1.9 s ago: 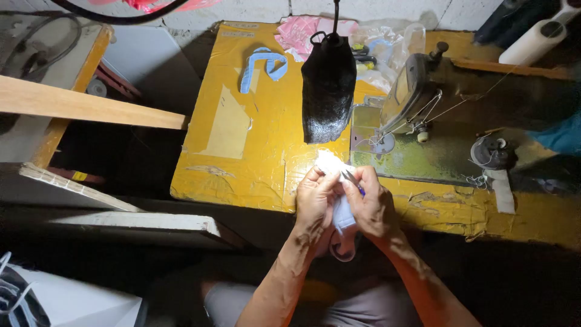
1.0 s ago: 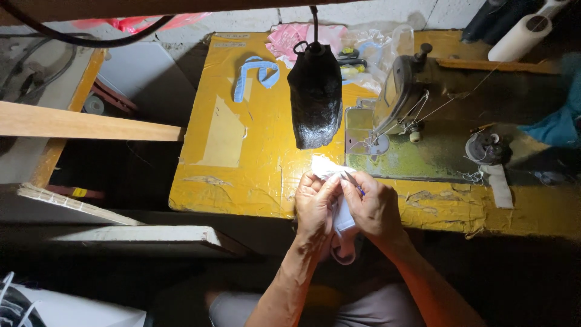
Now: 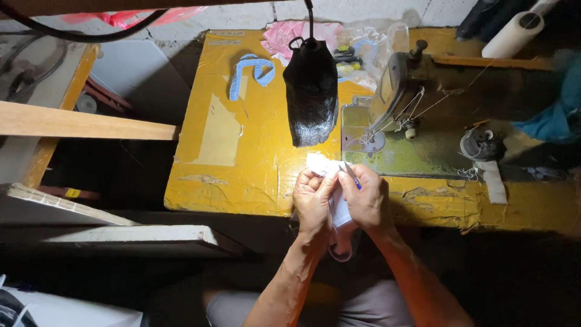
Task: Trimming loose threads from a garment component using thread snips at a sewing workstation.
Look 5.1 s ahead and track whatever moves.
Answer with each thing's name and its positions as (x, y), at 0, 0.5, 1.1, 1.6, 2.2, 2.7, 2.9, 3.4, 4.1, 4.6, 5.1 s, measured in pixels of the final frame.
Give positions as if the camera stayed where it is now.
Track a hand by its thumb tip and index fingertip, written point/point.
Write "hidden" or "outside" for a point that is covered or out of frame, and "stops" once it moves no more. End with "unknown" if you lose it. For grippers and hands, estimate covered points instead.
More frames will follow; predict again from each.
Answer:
left hand: (334, 171)/(324, 172) (338, 172)/(329, 171) (336, 173)/(328, 171) (334, 173)/(326, 171) (333, 173)/(314, 165) (334, 173)/(318, 169) stops
right hand: (343, 173)/(343, 184) (343, 178)/(348, 182) (345, 176)/(350, 186) (352, 175)/(351, 177) (336, 176)/(336, 168) stops

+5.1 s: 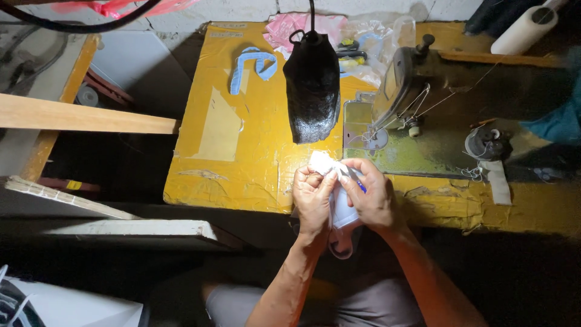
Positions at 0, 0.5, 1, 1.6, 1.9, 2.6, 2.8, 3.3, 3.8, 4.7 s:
blue-handled thread snips: (358, 181) (357, 180) (357, 168) (357, 179) (357, 181) (357, 180) (360, 180) (358, 171) (359, 182) (360, 183)
right hand: (344, 178)/(341, 166) (343, 178)/(341, 165) (350, 165)/(344, 170) (343, 177)/(341, 169) (343, 179)/(341, 170) (344, 177)/(341, 170) (346, 177)/(342, 169) (348, 171)/(342, 171) (346, 180)/(343, 170) (346, 181)/(344, 170)

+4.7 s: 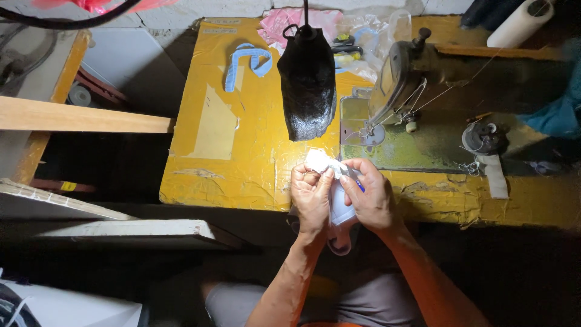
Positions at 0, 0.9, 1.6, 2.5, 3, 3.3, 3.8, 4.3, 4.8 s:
pale blue fabric garment piece: (340, 202) (339, 202) (340, 201) (342, 201) (340, 198) (332, 200) (330, 201) (328, 204) (325, 205)
blue-handled thread snips: (357, 180) (357, 180) (357, 180) (364, 161) (362, 165) (362, 159) (365, 160) (358, 170) (346, 179)
left hand: (330, 169)/(316, 166) (329, 169)/(316, 167) (329, 169)/(316, 166) (329, 169)/(316, 167) (333, 167)/(296, 154) (326, 155)/(329, 153) (340, 172)/(335, 167) (333, 170)/(332, 165) (329, 172)/(327, 165)
right hand: (343, 178)/(341, 167) (344, 178)/(341, 168) (344, 177)/(340, 165) (356, 160)/(348, 159) (346, 163)/(346, 169) (342, 157)/(345, 167) (341, 156)/(343, 152) (335, 173)/(336, 158) (336, 178)/(334, 181)

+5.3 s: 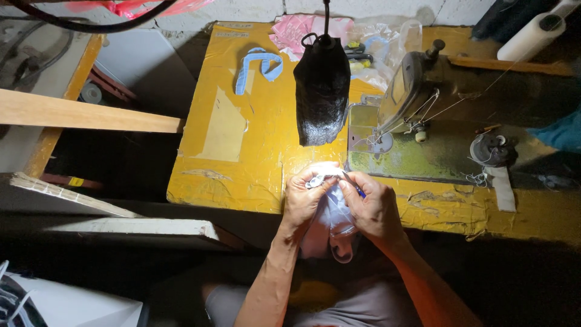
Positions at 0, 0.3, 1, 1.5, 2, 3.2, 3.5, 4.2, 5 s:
blue-handled thread snips: (355, 185) (354, 184) (368, 180) (350, 176) (370, 168) (393, 166) (374, 181) stops
left hand: (338, 178)/(335, 171) (338, 179)/(335, 171) (338, 181)/(336, 176) (345, 183)/(342, 182) (347, 187)/(343, 188) (329, 176)/(338, 179) (329, 174)/(338, 179) (332, 178)/(337, 178) (344, 199)/(340, 188)
right hand: (344, 184)/(341, 186) (345, 181)/(339, 185) (349, 175)/(352, 173) (341, 182)/(355, 182) (355, 179)/(354, 178) (369, 169)/(369, 172) (350, 182)/(353, 183) (360, 177)/(359, 182) (354, 184)/(355, 187)

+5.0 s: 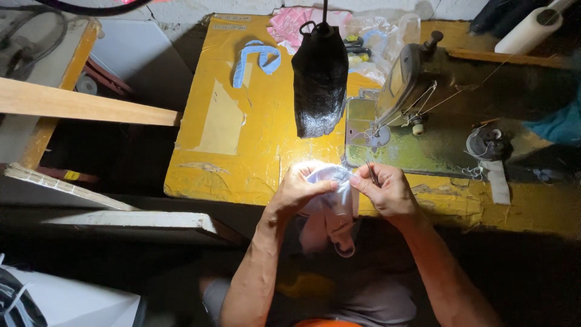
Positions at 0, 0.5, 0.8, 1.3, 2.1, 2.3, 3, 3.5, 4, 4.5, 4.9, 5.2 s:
blue-handled thread snips: (374, 176) (373, 179) (376, 169) (357, 190) (354, 190) (354, 189) (373, 179) (353, 188) (353, 186) stops
left hand: (342, 192)/(339, 182) (330, 183)/(326, 189) (338, 188)/(335, 182) (342, 180)/(337, 179) (341, 184)/(337, 182) (342, 184)/(338, 182) (337, 181)/(334, 182) stops
right hand: (352, 178)/(353, 181) (356, 183)/(359, 193) (355, 168)/(358, 174) (350, 192)/(351, 192) (346, 190)/(346, 193) (346, 190)/(347, 195) (362, 168)/(356, 177) (343, 189)/(348, 192) (345, 188)/(348, 194) (343, 183)/(340, 190) stops

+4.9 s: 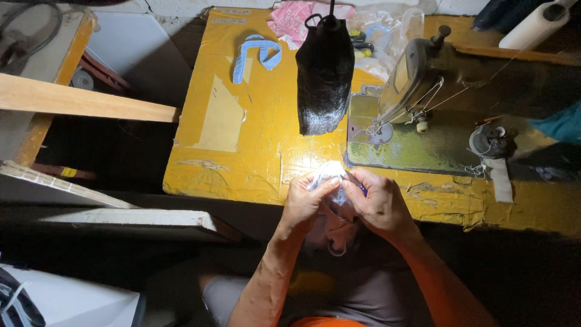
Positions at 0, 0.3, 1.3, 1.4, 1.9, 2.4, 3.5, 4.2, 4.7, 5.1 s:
blue-handled thread snips: (356, 183) (354, 180) (348, 176) (348, 179) (348, 180) (351, 181) (368, 170) (352, 186) stops
right hand: (347, 182)/(346, 187) (348, 180)/(343, 186) (347, 180)/(351, 194) (345, 183)/(349, 193) (345, 182)/(348, 194) (346, 178)/(344, 194) (346, 172)/(349, 172) (345, 184)/(345, 187) stops

